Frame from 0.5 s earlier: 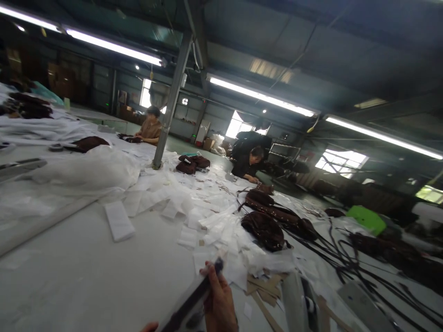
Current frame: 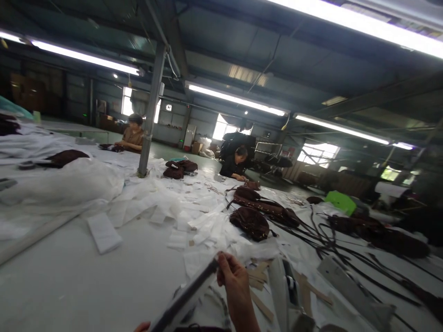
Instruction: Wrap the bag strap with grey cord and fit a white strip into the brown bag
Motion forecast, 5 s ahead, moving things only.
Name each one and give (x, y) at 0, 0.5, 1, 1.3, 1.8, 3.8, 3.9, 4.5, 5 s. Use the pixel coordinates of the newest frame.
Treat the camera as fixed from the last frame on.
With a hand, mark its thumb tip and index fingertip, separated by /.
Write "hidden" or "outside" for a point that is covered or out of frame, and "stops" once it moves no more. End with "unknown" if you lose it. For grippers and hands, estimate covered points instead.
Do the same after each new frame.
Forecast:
dark bag strap in grey translucent wrap: (187, 295) (191, 303) (202, 284) (194, 313) (189, 287) hidden hidden (187, 297) (185, 301)
right hand: (220, 253)/(217, 257) (225, 258)/(220, 265) (242, 260)/(237, 252) (194, 277)/(192, 290) (212, 243)/(197, 255) unknown

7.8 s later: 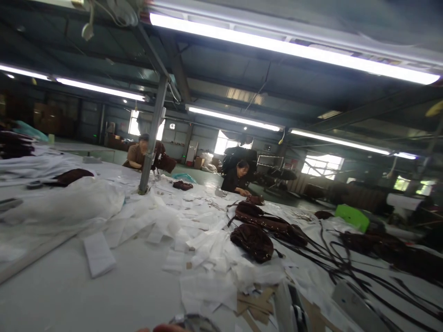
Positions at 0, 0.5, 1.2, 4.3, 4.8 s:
tan paper-backed strip: hidden hidden hidden (245, 317) outside

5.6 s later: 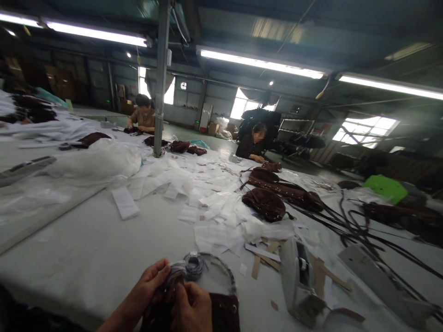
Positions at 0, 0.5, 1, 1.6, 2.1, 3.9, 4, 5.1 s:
dark bag strap in grey translucent wrap: (175, 274) (177, 275) (175, 274) (176, 290) (175, 287) (175, 284) (176, 282) (180, 271)
tan paper-backed strip: (179, 287) (181, 289) (176, 286) hidden hidden hidden hidden (175, 302)
left hand: (173, 267)/(171, 278) (174, 268)/(172, 278) (172, 266)/(171, 280) (169, 288)/(169, 293) (167, 284)/(167, 289) (169, 280)/(172, 291) (169, 282)/(171, 292) (179, 265)/(179, 276)
right hand: (178, 280)/(173, 297) (177, 272)/(175, 278) (175, 282)/(181, 267) (174, 287)/(172, 280) (175, 288)/(174, 293) unknown

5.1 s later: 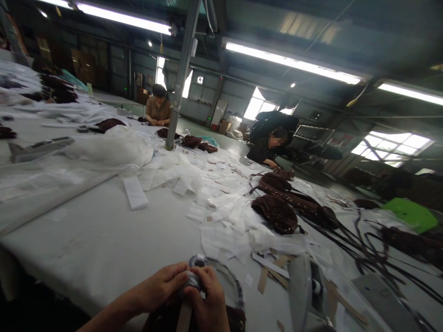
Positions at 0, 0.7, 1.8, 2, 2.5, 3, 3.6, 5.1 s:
dark bag strap in grey translucent wrap: (191, 280) (193, 285) (192, 308) (191, 309) (191, 312) (191, 298) (189, 302) (182, 295)
tan paper-backed strip: (185, 315) (182, 315) (196, 293) (195, 293) (194, 291) (189, 279) (193, 276) (191, 272)
left hand: (191, 274)/(189, 284) (192, 277)/(190, 287) (190, 298)/(182, 301) (190, 304)/(194, 292) (196, 305)/(200, 311) (190, 289)/(189, 295) (197, 307)/(199, 312) (192, 271)/(179, 284)
right hand: (188, 285)/(188, 273) (191, 288)/(192, 275) (210, 277)/(203, 284) (208, 277)/(202, 287) (205, 270)/(199, 278) (193, 324)/(182, 317) (198, 306)/(192, 299) (190, 308)/(190, 287)

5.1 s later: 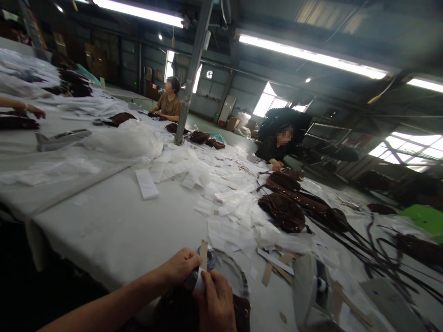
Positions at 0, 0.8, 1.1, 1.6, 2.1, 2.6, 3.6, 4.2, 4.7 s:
dark bag strap in grey translucent wrap: (195, 278) (196, 273) (196, 271) (200, 282) (196, 278) (195, 278) (193, 282) (195, 284) (198, 286)
tan paper-backed strip: (203, 258) (205, 254) (206, 249) (205, 253) (198, 260) (195, 261) (207, 265) (213, 252) hidden
white strip: (200, 281) (204, 264) (204, 261) (203, 282) (201, 277) (193, 266) (197, 287) (199, 286) (202, 286)
left hand: (204, 258)/(192, 267) (208, 253)/(197, 265) (208, 250)/(200, 264) (204, 284)/(208, 281) (204, 280)/(207, 271) (201, 276)/(197, 255) (194, 277)/(194, 287) (195, 278)/(190, 287) (200, 281)/(197, 290)
right hand: (202, 289)/(202, 271) (203, 277)/(199, 269) (203, 274)/(198, 261) (202, 285)/(203, 265) (203, 278)/(198, 271) (199, 274)/(195, 268) (213, 265)/(211, 244) (227, 249)/(222, 258) (220, 282)/(220, 266)

